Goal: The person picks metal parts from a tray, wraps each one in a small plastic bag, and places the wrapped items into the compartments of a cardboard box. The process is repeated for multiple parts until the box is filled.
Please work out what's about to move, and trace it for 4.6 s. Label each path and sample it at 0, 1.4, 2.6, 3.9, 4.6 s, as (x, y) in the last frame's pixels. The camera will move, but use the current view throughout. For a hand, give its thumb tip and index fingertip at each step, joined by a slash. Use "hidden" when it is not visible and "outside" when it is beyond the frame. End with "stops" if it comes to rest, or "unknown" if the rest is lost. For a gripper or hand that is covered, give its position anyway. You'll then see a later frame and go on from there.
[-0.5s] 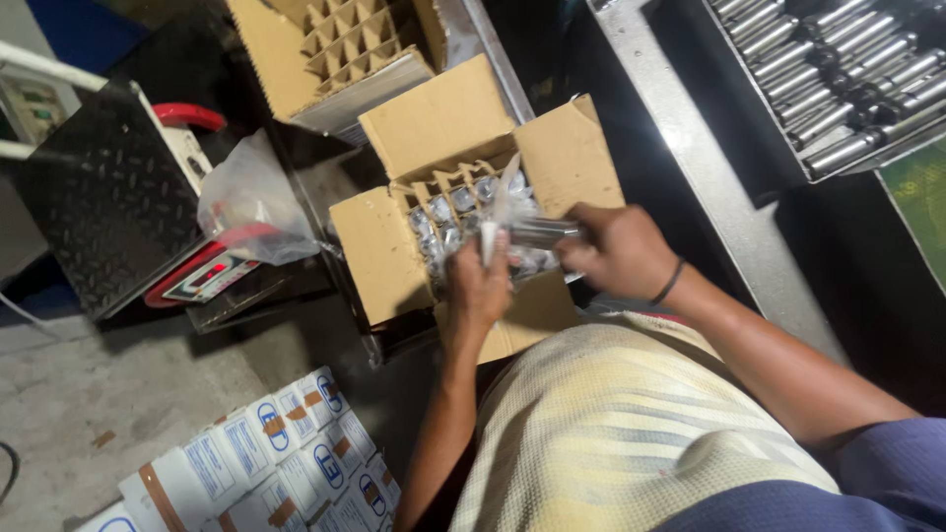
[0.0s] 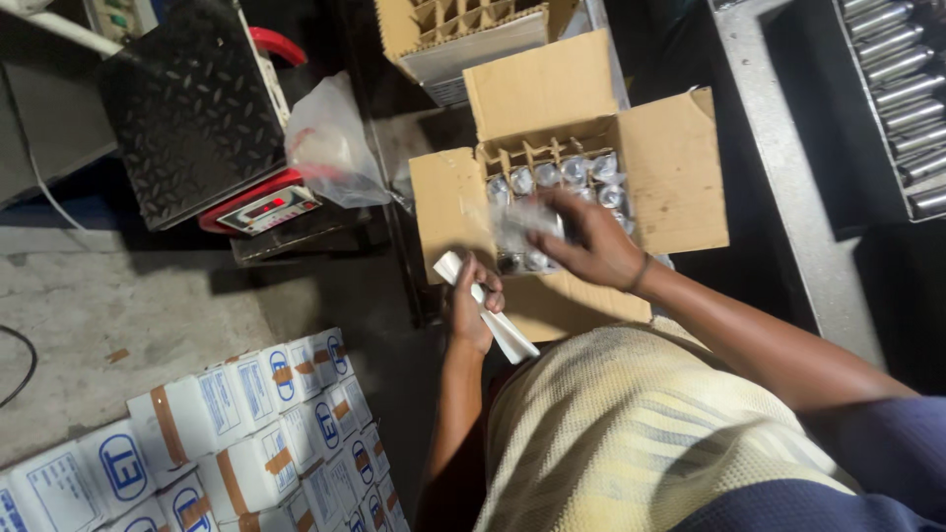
bundle of small plastic bags: (480, 303) (558, 223) (576, 233) (561, 268) (617, 209)
cylindrical steel part: hidden hidden (626, 226) (592, 212) hidden
small clear plastic bag: hidden (597, 226) (585, 204) (589, 209) hidden
left hand: (469, 257)/(477, 275) (578, 218)/(565, 219) (591, 226)/(587, 229) (555, 230)/(553, 208) (641, 210)/(631, 218)
right hand: (542, 238)/(543, 205) (755, 149)/(798, 115) (621, 226)/(614, 195) (580, 213)/(591, 220) (683, 234)/(689, 206)

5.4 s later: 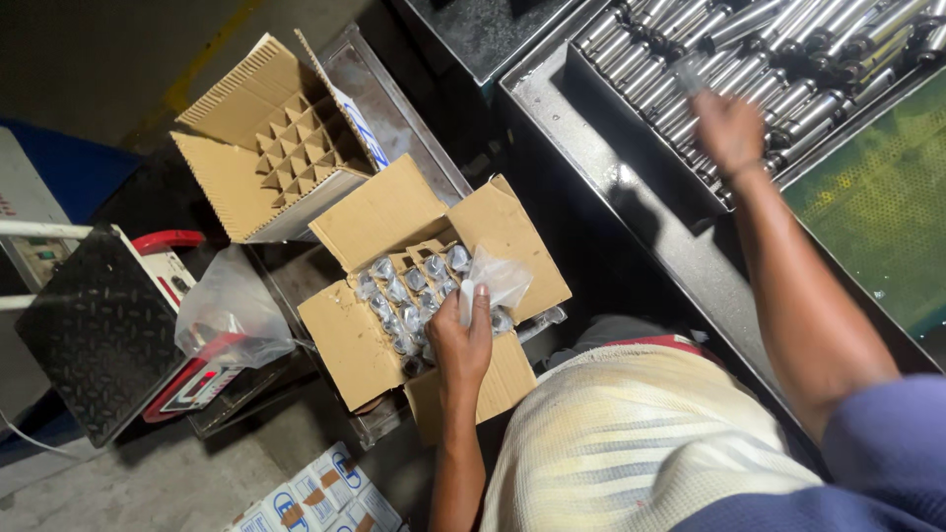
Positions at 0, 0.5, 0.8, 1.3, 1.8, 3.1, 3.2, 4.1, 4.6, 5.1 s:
bundle of small plastic bags: (467, 303) (467, 346) (439, 388) (437, 380) (466, 307) (464, 322) (501, 325) (436, 383) (455, 314) (426, 329)
cylindrical steel part: (695, 86) (503, 297) (459, 305) (455, 269) hidden hidden hidden hidden hidden hidden
cylindrical steel part: hidden hidden hidden hidden hidden (513, 305) (490, 299) (464, 261) hidden hidden
small clear plastic bag: (500, 278) (491, 305) (429, 311) (452, 266) hidden hidden hidden hidden hidden hidden
small clear plastic bag: hidden hidden hidden hidden (498, 320) (479, 294) (462, 302) (462, 261) hidden hidden
small clear plastic bag: hidden hidden hidden hidden hidden hidden hidden hidden (509, 315) (459, 302)
left hand: (482, 286)/(479, 299) (461, 304)/(474, 308) (416, 344)/(431, 354) (432, 345)/(433, 330) (483, 300)/(477, 303) (478, 310)/(485, 314) (505, 317)/(502, 320) (436, 354)/(433, 337) (470, 296)/(459, 300) (445, 316)/(441, 328)
right hand: (690, 89)/(690, 118) (490, 297)/(480, 290) (477, 325)/(463, 294) (452, 284)/(448, 254) (512, 316)/(507, 289) (532, 313)/(526, 292) (505, 310)/(496, 283) (462, 273)/(452, 244) (531, 291)/(528, 281) (615, 224)/(631, 188)

